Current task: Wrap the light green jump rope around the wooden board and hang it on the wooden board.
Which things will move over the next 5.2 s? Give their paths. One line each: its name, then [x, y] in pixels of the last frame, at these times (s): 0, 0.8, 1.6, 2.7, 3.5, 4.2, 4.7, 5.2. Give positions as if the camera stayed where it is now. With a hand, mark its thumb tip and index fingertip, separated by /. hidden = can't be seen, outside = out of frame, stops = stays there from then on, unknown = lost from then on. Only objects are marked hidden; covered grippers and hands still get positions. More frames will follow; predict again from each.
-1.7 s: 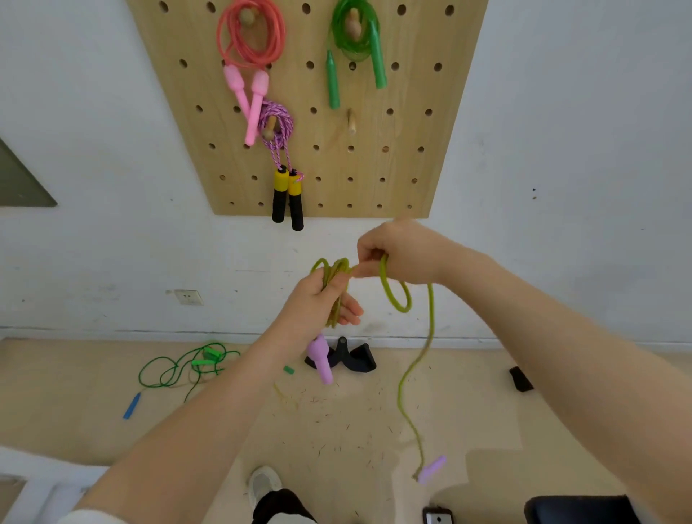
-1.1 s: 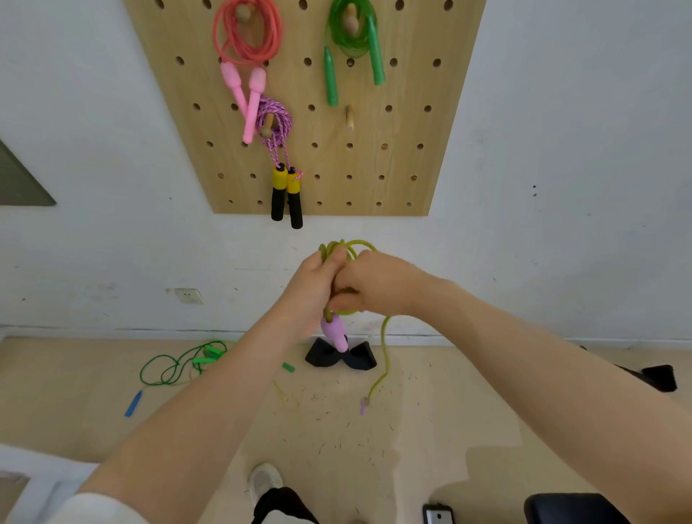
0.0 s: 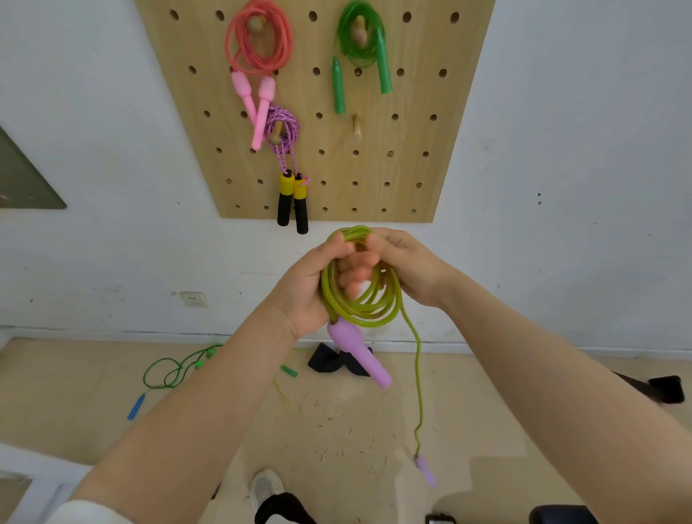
light green jump rope with purple handles: [362, 290] [342, 280] [360, 307] [353, 306] [314, 256] [322, 266] [330, 253] [300, 220]
left hand: [347, 245]/[358, 255] [350, 255]/[348, 273] [374, 277]/[359, 284] [367, 260]/[352, 283] [317, 236]/[313, 257] [310, 244]/[298, 256] [311, 220]/[306, 232] [286, 200]/[271, 208]
right hand: [355, 240]/[350, 256] [341, 294]/[356, 291] [355, 277]/[349, 270] [348, 270]/[356, 241] [355, 320]/[357, 312] [370, 242]/[386, 224] [332, 231]/[357, 184] [288, 214]/[291, 199]

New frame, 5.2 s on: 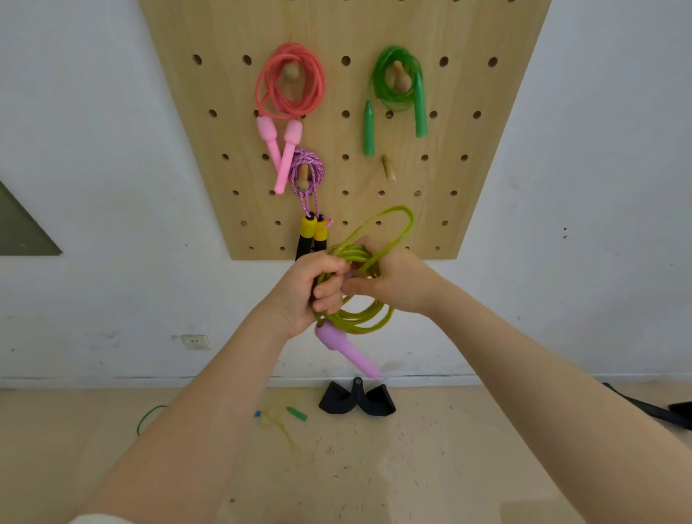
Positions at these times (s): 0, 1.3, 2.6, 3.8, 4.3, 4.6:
light green jump rope with purple handles: [359, 290] [357, 246] [389, 185] [382, 187] [382, 194] [391, 206]
left hand: [344, 269]/[329, 280] [321, 199]/[303, 207] [380, 164]/[364, 183] [377, 180]/[365, 172] [377, 181]/[375, 181] [382, 198]/[382, 190]
right hand: [343, 281]/[344, 263] [380, 218]/[381, 255] [402, 161]/[417, 157] [400, 175]/[402, 154] [392, 178]/[389, 173] [397, 194]/[399, 188]

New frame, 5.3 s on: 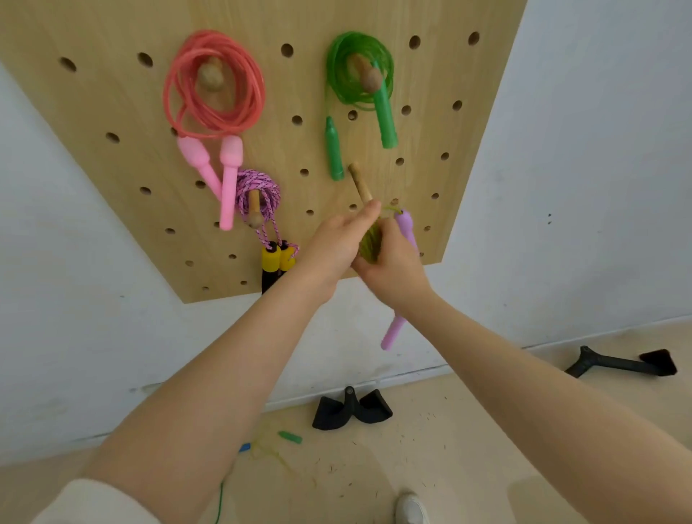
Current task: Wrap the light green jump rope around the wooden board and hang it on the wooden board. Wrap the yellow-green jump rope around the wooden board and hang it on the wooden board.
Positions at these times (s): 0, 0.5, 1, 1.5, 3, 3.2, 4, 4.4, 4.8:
light green jump rope with purple handles: [373, 240] [365, 241] [371, 206] [359, 187] stops
yellow-green jump rope with green handles: [278, 452] [278, 452] [278, 452] [278, 452] [278, 452] [278, 452] [278, 452] [272, 446] [239, 433]
left hand: [378, 200]/[387, 227] [369, 204]/[375, 194] [363, 199]/[364, 174] [346, 172]/[336, 170] [228, 311]/[233, 304] [191, 378]/[191, 368] [240, 469]/[241, 473] [249, 469]/[253, 470] [225, 419]/[240, 423]
right hand: [349, 249]/[364, 236] [373, 206]/[390, 182] [376, 191]/[368, 177] [364, 166]/[382, 155] [256, 292]/[249, 303] [237, 355]/[233, 362] [287, 434]/[289, 431] [282, 448]/[281, 436] [242, 454]/[239, 454]

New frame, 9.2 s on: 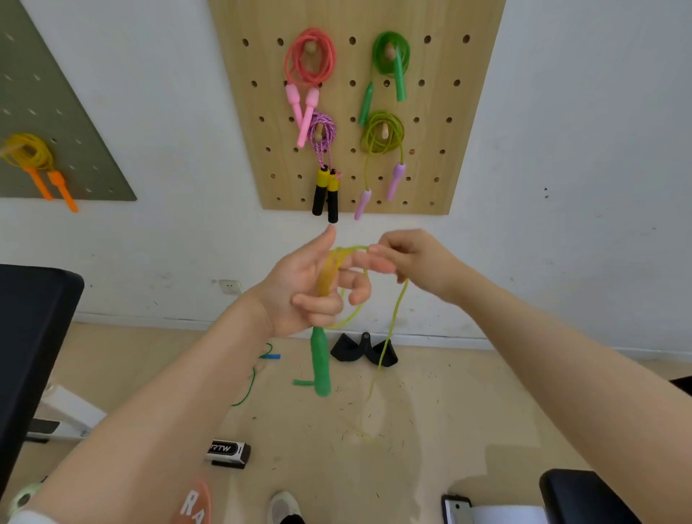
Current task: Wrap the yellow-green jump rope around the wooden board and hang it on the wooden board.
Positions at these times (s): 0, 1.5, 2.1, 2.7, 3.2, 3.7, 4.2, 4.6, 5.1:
yellow-green jump rope with green handles: [337, 281] [342, 255] [342, 288] [347, 290] [322, 292] [304, 269] [335, 279] [315, 271] [329, 287]
left hand: [343, 224]/[393, 265] [301, 185]/[397, 203] [306, 225]/[396, 260] [320, 229]/[401, 282] [340, 263]/[355, 267] [297, 225]/[324, 223] [311, 220]/[329, 270] [329, 253]/[343, 271] [331, 219]/[321, 277]
right hand: [364, 247]/[373, 267] [369, 252]/[374, 279] [356, 246]/[362, 258] [356, 238]/[354, 242] [336, 289]/[341, 303] [343, 302]/[337, 320] [349, 253]/[360, 269] [330, 291]/[337, 304] [336, 255]/[317, 253]

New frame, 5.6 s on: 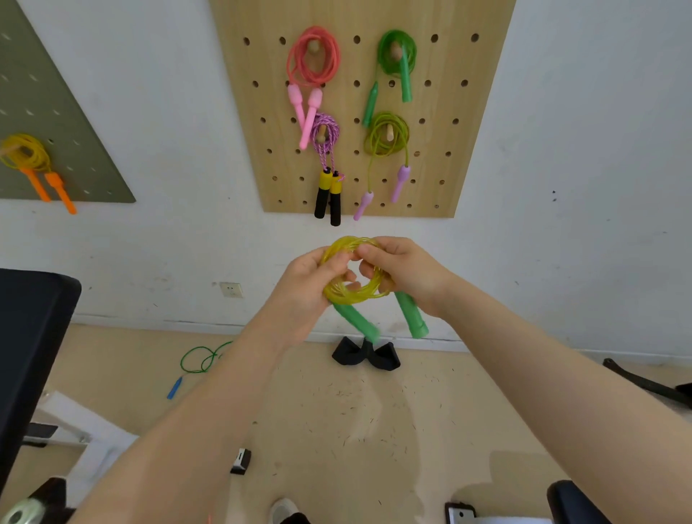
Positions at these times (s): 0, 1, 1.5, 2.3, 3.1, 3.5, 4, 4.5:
yellow-green jump rope with green handles: [355, 270] [320, 295] [230, 240] [151, 168] [57, 164] outside outside outside
left hand: [347, 254]/[358, 257] [312, 269]/[319, 283] [221, 224]/[231, 231] [138, 159]/[145, 163] [46, 161]/[51, 158] outside outside outside
right hand: [357, 248]/[350, 262] [326, 268]/[328, 259] [231, 213]/[226, 203] [143, 162]/[143, 132] [52, 149]/[65, 165] outside outside outside

